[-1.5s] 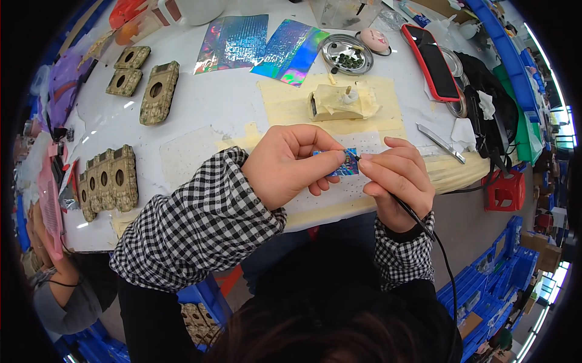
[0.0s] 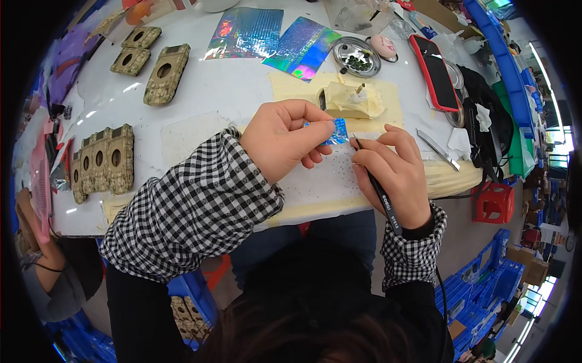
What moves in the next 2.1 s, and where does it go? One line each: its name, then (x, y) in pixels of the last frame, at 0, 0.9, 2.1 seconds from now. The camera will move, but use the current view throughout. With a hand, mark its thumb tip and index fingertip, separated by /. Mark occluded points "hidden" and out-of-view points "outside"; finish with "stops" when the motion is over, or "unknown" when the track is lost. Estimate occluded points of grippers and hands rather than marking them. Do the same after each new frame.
small blue holographic sticker sheet: (331, 132) (332, 141) (334, 145)
black tweezers: (379, 191) (415, 174) (387, 183)
left hand: (335, 126)/(331, 131) (337, 138)/(336, 137) (340, 138)/(339, 140)
right hand: (361, 167)/(364, 159) (394, 158)/(394, 147) (354, 173)/(360, 158)

